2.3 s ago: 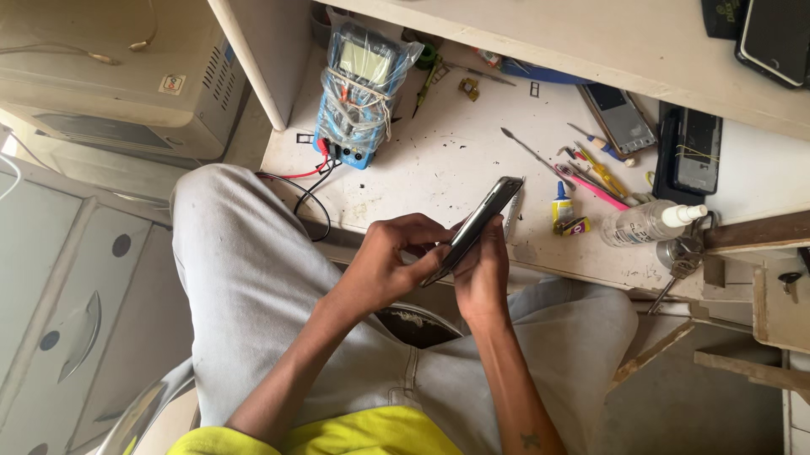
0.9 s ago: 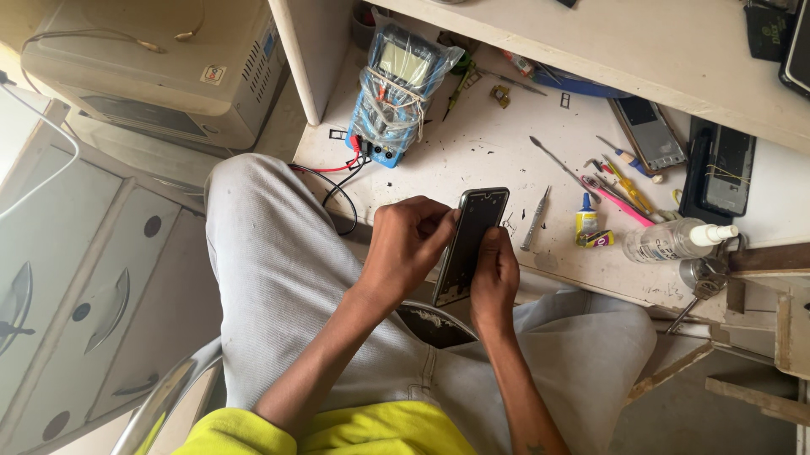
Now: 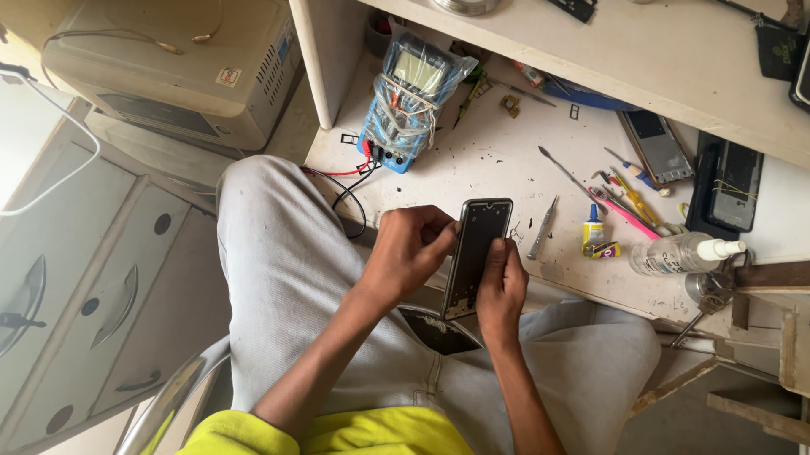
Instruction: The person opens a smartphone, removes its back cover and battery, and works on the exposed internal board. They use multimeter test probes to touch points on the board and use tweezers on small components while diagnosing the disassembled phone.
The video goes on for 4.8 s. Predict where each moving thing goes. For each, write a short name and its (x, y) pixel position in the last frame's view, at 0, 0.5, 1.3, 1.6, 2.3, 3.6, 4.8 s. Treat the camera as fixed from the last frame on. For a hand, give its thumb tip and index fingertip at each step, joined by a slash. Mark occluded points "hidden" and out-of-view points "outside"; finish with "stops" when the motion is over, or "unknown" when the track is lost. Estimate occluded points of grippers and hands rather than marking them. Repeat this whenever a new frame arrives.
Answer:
smartphone body: (476, 258) (477, 253) (468, 257) (444, 251) (428, 228) (453, 229) (452, 237)
phone back cover: hidden hidden hidden hidden (431, 228) (454, 228) (455, 235)
left hand: (455, 229)/(450, 229) (448, 217)/(445, 224) (434, 238)/(436, 235) (421, 211)/(413, 196) (423, 211)/(413, 177) (438, 243)/(429, 236) (435, 241)/(432, 238)
right hand: (499, 242)/(477, 252) (499, 242)/(486, 253) (489, 248)/(482, 252) (461, 252)/(452, 236) (439, 269)/(439, 227) (433, 267)/(456, 226) (443, 260)/(460, 224)

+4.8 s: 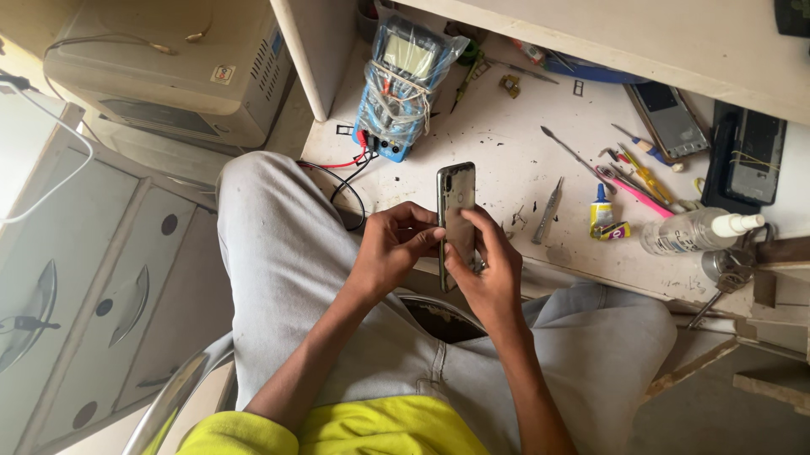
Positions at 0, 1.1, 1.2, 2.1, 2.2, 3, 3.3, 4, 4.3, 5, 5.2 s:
smartphone body: (456, 225) (433, 215) (435, 216) (438, 223) (437, 225) (422, 227) (428, 229) (422, 228) (424, 229) (419, 231) (422, 237)
phone back cover: (459, 222) (435, 216) (437, 216) (446, 223) (445, 225) (425, 226) (431, 228) (425, 227) (426, 228) (427, 223) (440, 224)
left hand: (439, 230)/(436, 227) (451, 235)/(431, 171) (452, 237)/(432, 173) (450, 258)/(429, 176) (447, 259)/(428, 176) (432, 248)/(399, 176) (438, 253)/(405, 176) (430, 248)/(399, 175) (431, 252)/(402, 177) (424, 246)/(399, 177) (424, 249)/(396, 179)
right hand: (448, 248)/(463, 212) (431, 262)/(438, 236) (430, 259)/(440, 236) (441, 263)/(450, 232) (439, 266)/(448, 234) (437, 272)/(437, 237) (437, 275)/(442, 241) (434, 280)/(435, 243) (439, 281)/(443, 250) (441, 269)/(444, 245) (458, 262)/(462, 240)

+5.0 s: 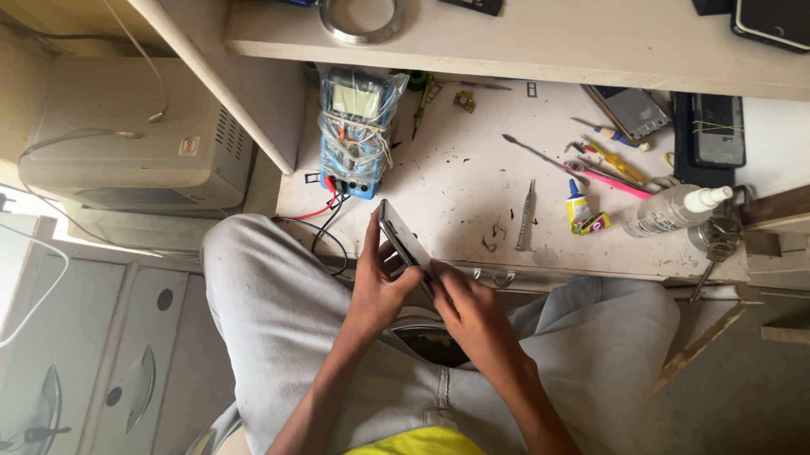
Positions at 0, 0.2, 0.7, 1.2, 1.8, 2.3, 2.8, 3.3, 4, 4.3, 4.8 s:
smartphone body: (408, 257) (412, 261) (425, 270) (418, 268) (415, 267) (423, 268) (424, 262) (421, 267) (413, 274) (416, 278) (419, 278)
phone back cover: (414, 248) (426, 246) (436, 254) (430, 255) (428, 254) (434, 252) (462, 248) (476, 251) (469, 258) (477, 258) (487, 255)
left hand: (415, 270)/(379, 207) (417, 273)/(376, 209) (426, 271)/(395, 219) (407, 252)/(413, 248) (404, 252)/(405, 258) (410, 256)/(406, 266) (400, 249)/(409, 252) (390, 243)/(407, 248) (413, 245)/(418, 238) (414, 247)/(419, 239) (420, 249)/(432, 242)
right hand: (436, 290)/(434, 266) (452, 280)/(450, 258) (454, 266)/(450, 245) (440, 278)/(437, 252) (436, 281)/(434, 256) (446, 274)/(445, 252) (468, 259)/(466, 251) (498, 259)/(492, 250) (495, 263)/(489, 248) (504, 261)/(497, 245) (514, 257)/(504, 243)

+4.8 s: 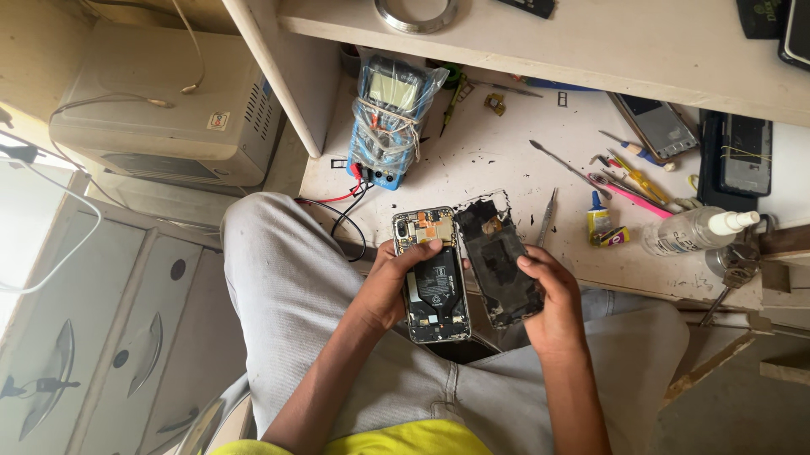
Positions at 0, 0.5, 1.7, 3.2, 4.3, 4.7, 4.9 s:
smartphone body: (432, 274) (437, 285) (423, 288) (420, 295) (457, 255) (463, 244) (464, 245)
phone back cover: (499, 259) (524, 262) (492, 222) (488, 131) stops
left hand: (435, 245)/(447, 240) (448, 262)/(460, 258) (434, 260)/(426, 256) (433, 263)/(436, 262) (461, 222)/(467, 221) (457, 215)/(467, 196) (458, 220)/(468, 200)
right hand: (526, 263)/(518, 249) (558, 260)/(554, 247) (515, 239)/(518, 222) (526, 109)/(533, 77) (486, 258)/(489, 238) (489, 242)/(490, 231) (487, 245)/(487, 234)

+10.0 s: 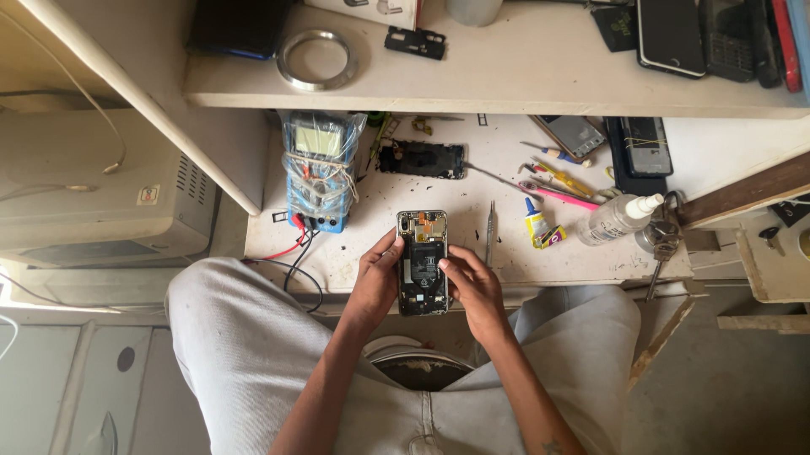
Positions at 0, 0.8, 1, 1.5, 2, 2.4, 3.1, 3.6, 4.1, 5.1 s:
smartphone body: (423, 263) (422, 262) (421, 263) (422, 262) (422, 262) (421, 263) (418, 248) (413, 237) (411, 244) (411, 244)
left hand: (400, 241)/(416, 224) (402, 234)/(411, 248) (403, 232)/(413, 247) (405, 232)/(415, 247) (403, 232)/(416, 248) (405, 235)/(418, 242) (396, 237)/(393, 199) (405, 231)/(388, 199) (378, 228)/(363, 200) (404, 303)/(375, 227)
right hand: (443, 264)/(444, 249) (446, 262)/(445, 250) (445, 264)/(444, 252) (447, 264)/(446, 253) (446, 264)/(445, 253) (445, 263)/(444, 253) (433, 266)/(440, 237) (409, 272)/(429, 235) (422, 247)/(430, 220) (505, 234)/(513, 235)

